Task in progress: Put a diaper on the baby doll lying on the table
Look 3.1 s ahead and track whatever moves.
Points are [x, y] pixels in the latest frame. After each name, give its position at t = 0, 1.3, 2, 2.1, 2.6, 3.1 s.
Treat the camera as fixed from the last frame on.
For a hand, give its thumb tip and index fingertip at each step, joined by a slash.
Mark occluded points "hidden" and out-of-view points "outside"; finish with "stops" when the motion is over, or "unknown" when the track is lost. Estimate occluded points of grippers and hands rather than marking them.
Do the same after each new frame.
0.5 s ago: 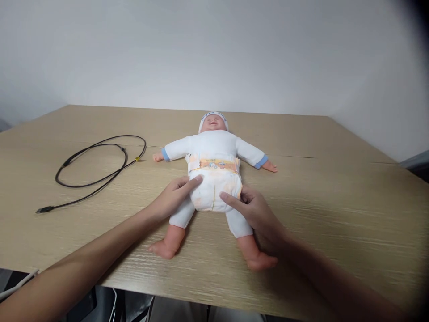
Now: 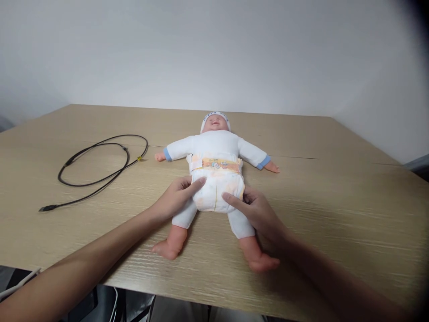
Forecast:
left hand: [208, 178]/[208, 193] [194, 178]/[204, 162] [194, 166]/[195, 159] [196, 166]/[197, 161] [197, 165]/[196, 161] [179, 154]/[177, 146]
right hand: [222, 193]/[219, 189] [246, 186]/[237, 167] [261, 165]/[253, 159] [264, 158]/[257, 157] [265, 153]/[263, 152] [260, 156]/[263, 149]

